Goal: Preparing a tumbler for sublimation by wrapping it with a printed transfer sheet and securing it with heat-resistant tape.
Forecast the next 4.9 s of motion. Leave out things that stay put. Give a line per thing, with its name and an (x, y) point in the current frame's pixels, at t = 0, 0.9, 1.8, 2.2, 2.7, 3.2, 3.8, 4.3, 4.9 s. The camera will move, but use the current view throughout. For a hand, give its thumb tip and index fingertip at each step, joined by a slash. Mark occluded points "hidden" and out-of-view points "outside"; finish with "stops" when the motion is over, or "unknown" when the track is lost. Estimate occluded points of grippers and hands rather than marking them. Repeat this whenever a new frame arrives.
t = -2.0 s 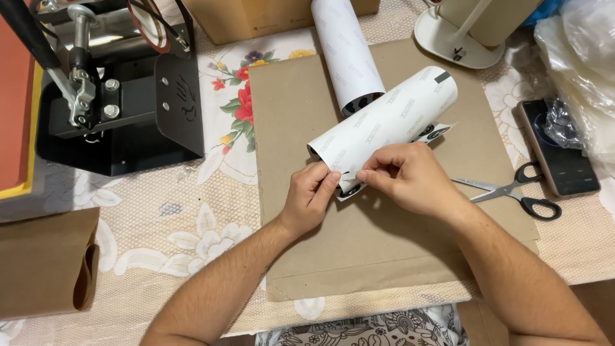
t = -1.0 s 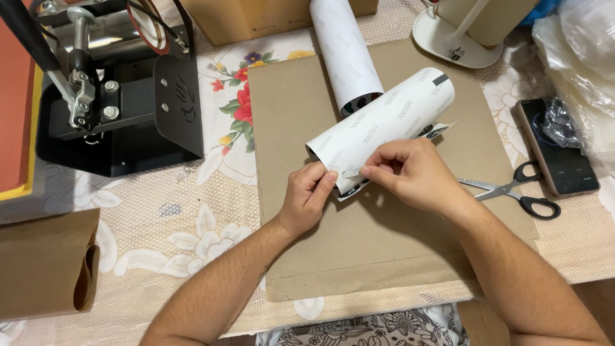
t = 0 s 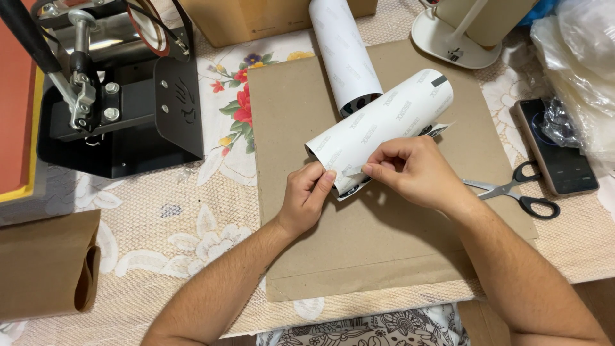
curled white transfer sheet with black round logos: (380, 126) (380, 126) (383, 130) (383, 130) (383, 130) (383, 130) (383, 130) (381, 124) (359, 130)
small piece of black tape: (356, 171) (357, 170) (354, 183) (332, 160) (320, 158) (326, 162) (422, 96) (477, 58) (477, 58)
left hand: (330, 169)/(325, 191) (329, 168)/(325, 191) (337, 184)/(332, 171) (329, 170)/(332, 164) (318, 161)/(320, 159) (304, 172)/(326, 165) (316, 165)/(312, 182) (324, 169)/(320, 187) (327, 180)/(336, 146)
right hand: (368, 169)/(370, 172) (370, 168)/(371, 172) (359, 183)/(356, 182) (348, 143)/(342, 147) (329, 152)/(315, 155) (329, 163)/(318, 155) (483, 68)/(479, 70) (465, 79)/(442, 102) (432, 108)/(439, 74)

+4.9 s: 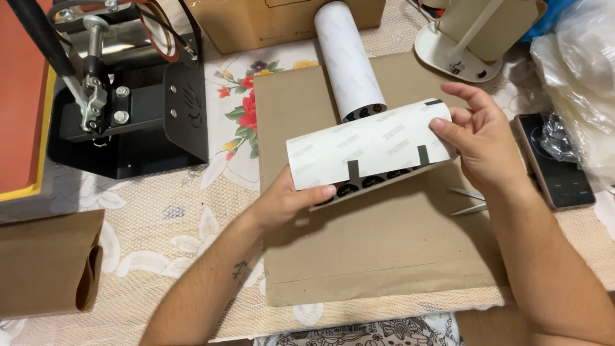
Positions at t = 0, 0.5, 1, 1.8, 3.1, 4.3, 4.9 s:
curled white transfer sheet with black round logos: (370, 150) (357, 145) (349, 139) hidden (276, 169) (299, 144) (311, 145)
small piece of black tape: (353, 171) (327, 156) (338, 163) (327, 156) (321, 162) (334, 171) (337, 174)
left hand: (332, 191)/(341, 156) (311, 154)/(298, 194) (321, 156)/(341, 149) (320, 168)/(322, 147) (310, 160)/(320, 175) (325, 181)/(327, 176) (326, 186)/(329, 173)
right hand: (436, 123)/(443, 89) (419, 151)/(431, 88) (363, 201)/(366, 145) (367, 181)/(342, 157) (351, 175)/(333, 159) (340, 171)/(344, 176) (345, 170)/(346, 177)

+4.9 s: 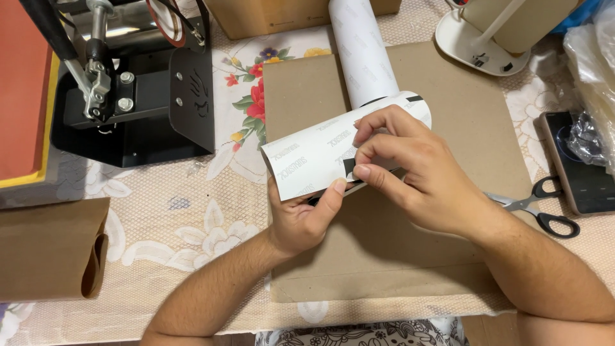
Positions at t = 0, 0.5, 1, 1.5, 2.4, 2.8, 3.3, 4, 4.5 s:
curled white transfer sheet with black round logos: (338, 147) (338, 148) (342, 157) (342, 151) (343, 157) (343, 157) (326, 167) (342, 179) (371, 192)
small piece of black tape: (351, 170) (352, 170) (354, 164) (356, 161) (357, 161) (357, 161) (357, 197) (354, 195) (409, 157)
left hand: (338, 183)/(342, 169) (338, 183)/(347, 182) (337, 179)/(343, 149) (344, 175)/(354, 166) (344, 181)/(350, 174) (345, 182)/(351, 179) (357, 219)/(355, 162) (356, 206)/(317, 240) (356, 207)/(321, 238)
right hand: (360, 167)/(361, 174) (359, 163)/(362, 170) (361, 161)/(363, 170) (364, 155)/(368, 165) (364, 152)/(367, 162) (363, 154)/(370, 160) (366, 198)/(367, 196) (363, 193)/(370, 200) (422, 151)/(422, 161)

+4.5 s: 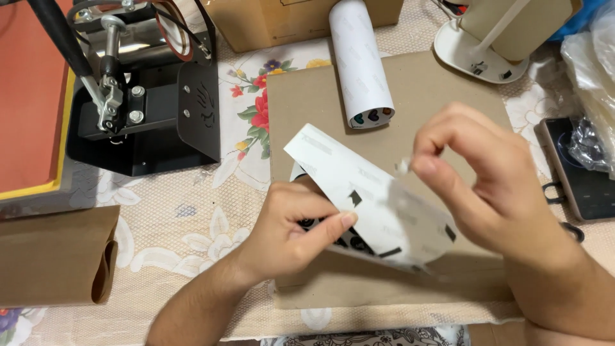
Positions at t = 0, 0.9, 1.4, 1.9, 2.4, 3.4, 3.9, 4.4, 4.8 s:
curled white transfer sheet with black round logos: (370, 200) (371, 185) (357, 158) (348, 141) (343, 171) (333, 164) (333, 168) (332, 175) (330, 176)
small piece of black tape: (404, 166) (460, 94) (484, 63) stops
left hand: (355, 214)/(322, 245) (347, 188)/(352, 188) (321, 153)/(330, 146) (300, 145)/(306, 152) (356, 202)/(375, 178) (351, 180)/(356, 193) (352, 178)/(370, 186) (358, 180)/(361, 156) (359, 183)/(361, 157)
right hand: (417, 160)/(418, 169) (467, 67)/(477, 70) (391, 235)/(396, 190) (436, 145)/(429, 129) (384, 176)/(376, 168) (367, 190)/(359, 180) (361, 184)/(368, 176) (371, 182)/(376, 178) (372, 176)/(376, 180)

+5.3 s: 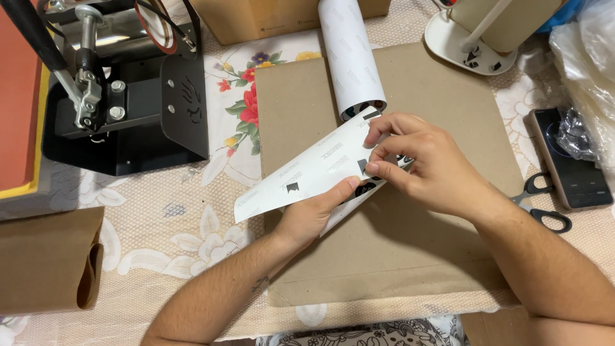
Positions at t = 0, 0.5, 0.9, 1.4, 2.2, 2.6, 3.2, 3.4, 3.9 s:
left hand: (352, 179)/(352, 149) (352, 180)/(352, 148) (354, 181)/(353, 148) (354, 180)/(354, 149) (355, 181)/(354, 150) (355, 182)/(355, 151) (356, 183)/(367, 178) (356, 181)/(360, 157) (359, 188)/(363, 158)
right hand: (370, 165)/(374, 173) (370, 163)/(375, 168) (372, 162)/(374, 168) (372, 160)/(375, 167) (373, 159)/(374, 164) (373, 157)/(375, 164) (371, 173)/(374, 173) (374, 189)/(367, 164) (373, 175)/(379, 178)

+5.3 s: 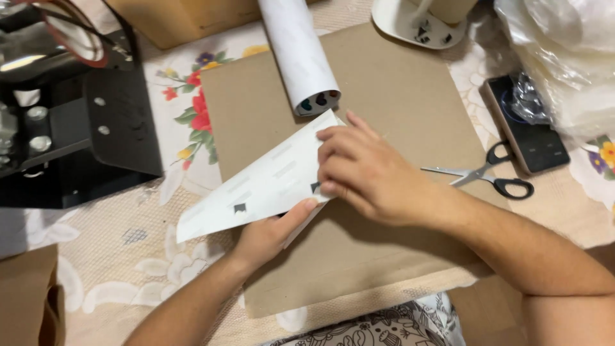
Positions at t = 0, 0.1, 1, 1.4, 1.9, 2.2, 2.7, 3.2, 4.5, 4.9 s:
curled white transfer sheet with black round logos: (271, 181) (270, 191) (295, 209) (288, 210) (289, 210) (290, 210) (290, 210) (287, 206) stops
left hand: (311, 203)/(307, 169) (310, 215)/(309, 178) (331, 268)/(322, 227) (326, 260)/(336, 227) (326, 263)/(333, 224) (325, 262)/(332, 226) (325, 261)/(331, 224) (325, 255)/(330, 217) (322, 246)/(333, 212) (323, 246)/(333, 214)
right hand: (322, 190)/(327, 186) (323, 208)/(328, 199) (333, 240)/(350, 236) (336, 237)/(352, 234) (338, 235)/(352, 232) (339, 233)/(352, 231) (340, 233)/(352, 229) (335, 227)/(347, 221) stops

